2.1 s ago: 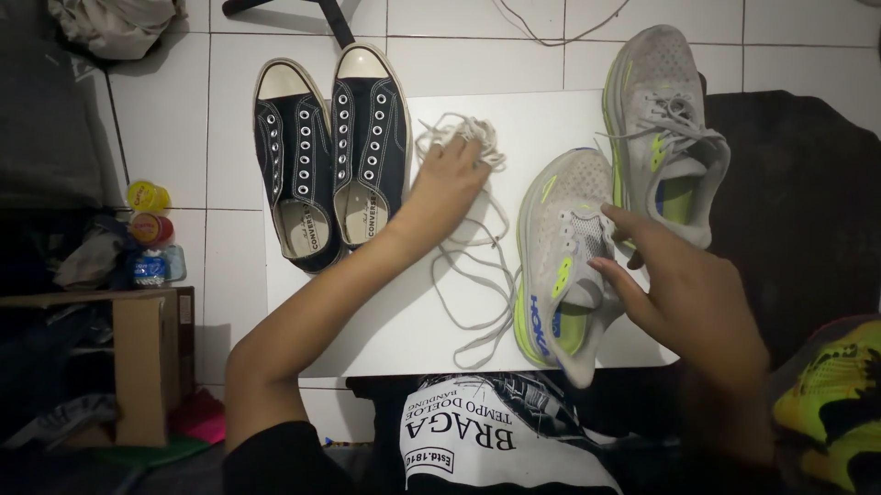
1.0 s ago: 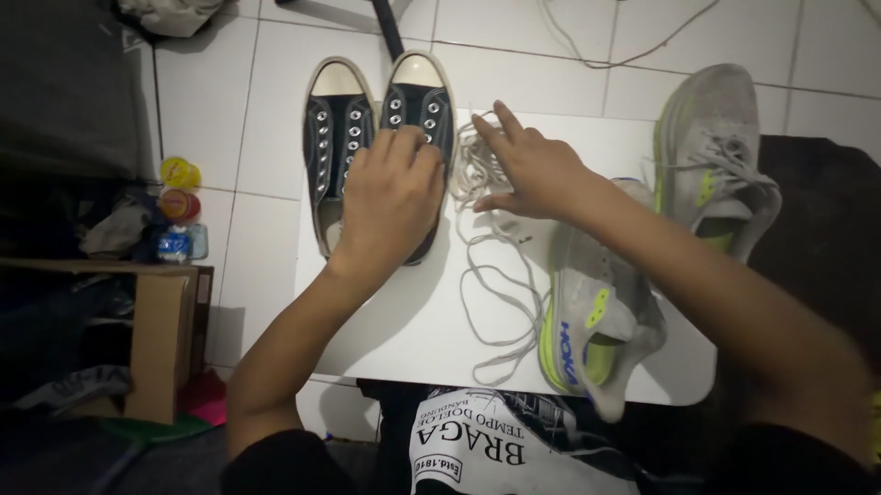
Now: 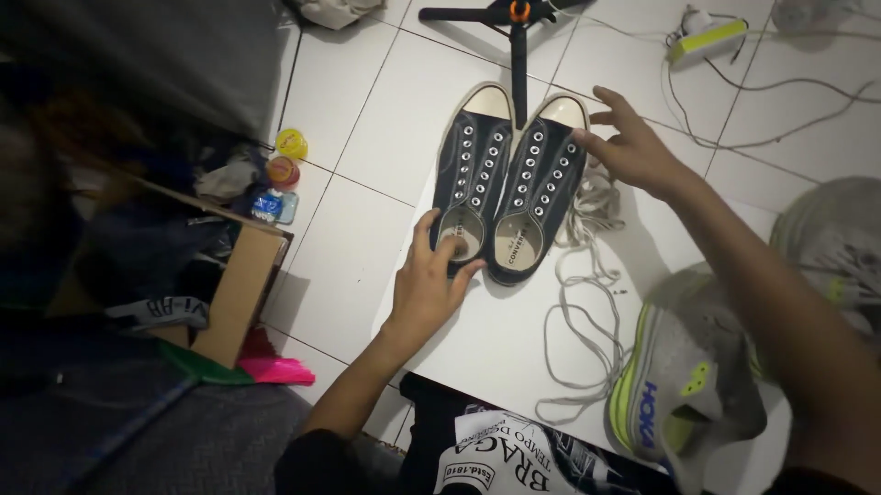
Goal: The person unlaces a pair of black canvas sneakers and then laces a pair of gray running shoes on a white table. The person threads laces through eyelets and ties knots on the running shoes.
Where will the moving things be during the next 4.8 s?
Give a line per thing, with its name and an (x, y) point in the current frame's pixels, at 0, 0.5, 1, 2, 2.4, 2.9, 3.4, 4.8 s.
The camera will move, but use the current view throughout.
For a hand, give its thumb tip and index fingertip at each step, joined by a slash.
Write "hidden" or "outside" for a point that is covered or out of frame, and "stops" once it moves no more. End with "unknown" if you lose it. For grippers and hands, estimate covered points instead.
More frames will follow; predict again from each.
black canvas sneaker: (472, 176) (484, 110) (483, 123) stops
black canvas sneaker: (538, 190) (509, 185) stops
gray running shoe without laces: (681, 371) (681, 371) (681, 371) (681, 371) (681, 371) (681, 371) (707, 354) (697, 346)
gray running shoe with laces: (830, 247) (830, 247) (830, 247) (830, 247) (830, 247) (830, 247) (830, 267) (656, 231)
bundle of white shoelaces: (595, 203) (595, 203) (595, 203) (495, 272) (514, 292) (513, 277) stops
loose gray shoelace: (581, 344) (581, 344) (581, 344) (581, 344) (581, 344) (614, 361) (728, 404) (728, 404)
threaded gray shoelace: (838, 258) (838, 258) (838, 258) (838, 258) (838, 258) (838, 258) (838, 258) (657, 210)
left hand: (479, 264)/(459, 248) (436, 181)/(426, 175) (438, 182)/(422, 170) (461, 239)/(465, 220) (507, 270)/(516, 258) (613, 347)/(626, 326) (730, 393)/(746, 373) (627, 291)/(613, 210)
right hand: (573, 136)/(593, 92) (584, 123)/(584, 125) (586, 147)/(611, 121) (512, 279)/(506, 252) (555, 300)/(552, 249) (758, 418)/(787, 372) (791, 366)/(857, 344) (747, 393)/(768, 367)

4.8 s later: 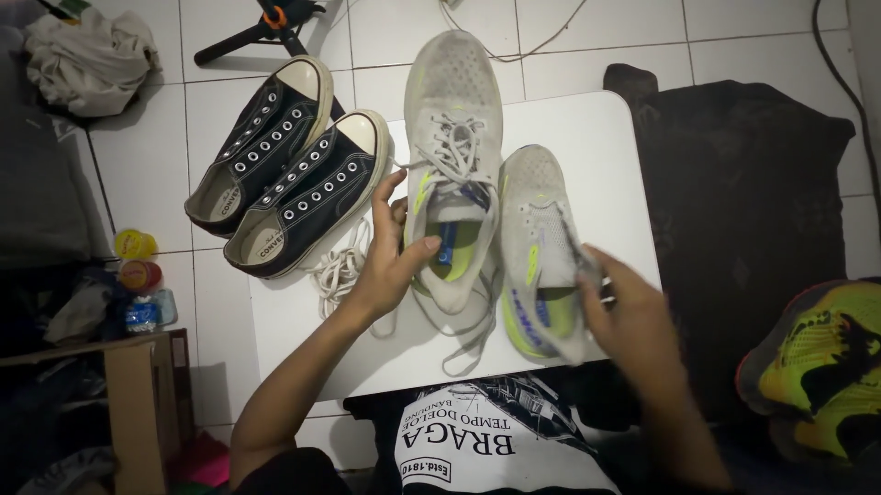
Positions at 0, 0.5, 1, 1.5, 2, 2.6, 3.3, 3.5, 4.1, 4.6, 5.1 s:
gray running shoe without laces: (540, 253) (579, 154) stops
gray running shoe with laces: (453, 172) (406, 186) (389, 188) (390, 193) (455, 235) (445, 248) stops
bundle of white shoelaces: (340, 275) (340, 275) (340, 275) (340, 275) (340, 275) (327, 262) (322, 272) (326, 273) (305, 266) stops
loose gray shoelace: (468, 337) (468, 337) (457, 304) (549, 289) (532, 308) stops
threaded gray shoelace: (453, 151) (404, 173) (388, 176) (390, 180) (462, 223) (448, 234) (456, 240) (460, 238) (468, 240) (467, 253) (478, 244)
left hand: (430, 242)/(399, 173) (385, 254)/(354, 191) (371, 267)/(337, 201) (379, 270)/(344, 205) (449, 286)/(404, 229) (396, 317)/(387, 278) (358, 328)/(346, 309) (328, 301)/(336, 284) (458, 274)/(457, 239) (454, 270)/(451, 235) (460, 269)/(456, 251)
right hand: (577, 277)/(586, 246) (618, 180)/(632, 146) (500, 329)/(451, 286) (618, 311)/(594, 281) (484, 257)/(475, 218) (447, 267)/(442, 243) (451, 259)/(449, 246) (458, 257)/(461, 245) (495, 241)/(499, 233) (472, 291)/(470, 244) (514, 226)/(524, 210)

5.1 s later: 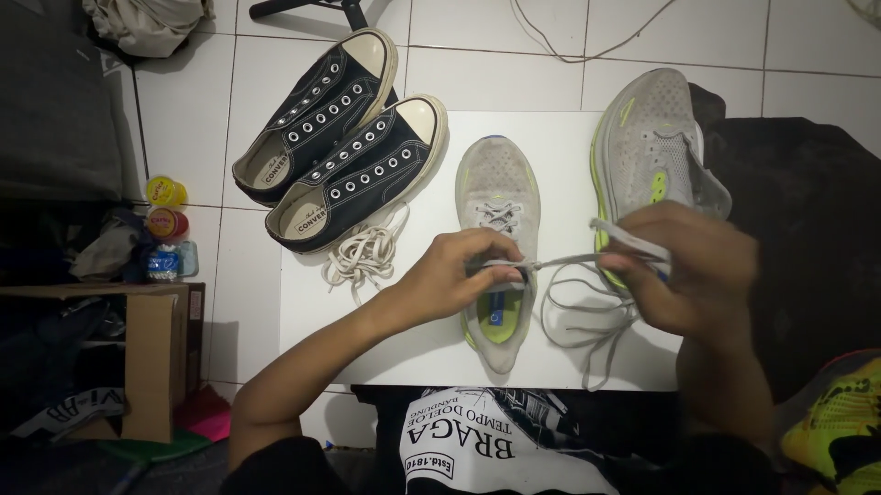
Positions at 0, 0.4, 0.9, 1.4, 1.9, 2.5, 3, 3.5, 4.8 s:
gray running shoe with laces: (498, 250) (504, 253) (504, 253) (504, 253) (506, 253) (503, 244) (507, 238) (512, 226) (526, 235)
threaded gray shoelace: (530, 250) (502, 238) (508, 248) (512, 239) (507, 223) (501, 221) (508, 235) (516, 214) (506, 216)
left hand: (515, 275)/(514, 256) (472, 265)/(462, 242) (416, 275)/(400, 250) (497, 259)/(498, 240) (498, 262)/(500, 249) (483, 231)/(489, 221) (519, 255)/(516, 226) (504, 221)/(502, 220) (533, 253)/(525, 223)
right hand: (593, 246)/(608, 230) (525, 279)/(521, 266) (674, 247)/(684, 227) (601, 281)/(597, 232) (515, 265)/(513, 249) (512, 268)/(516, 254) (516, 247)/(520, 232) (526, 264)/(532, 248) (537, 239)/(530, 224)

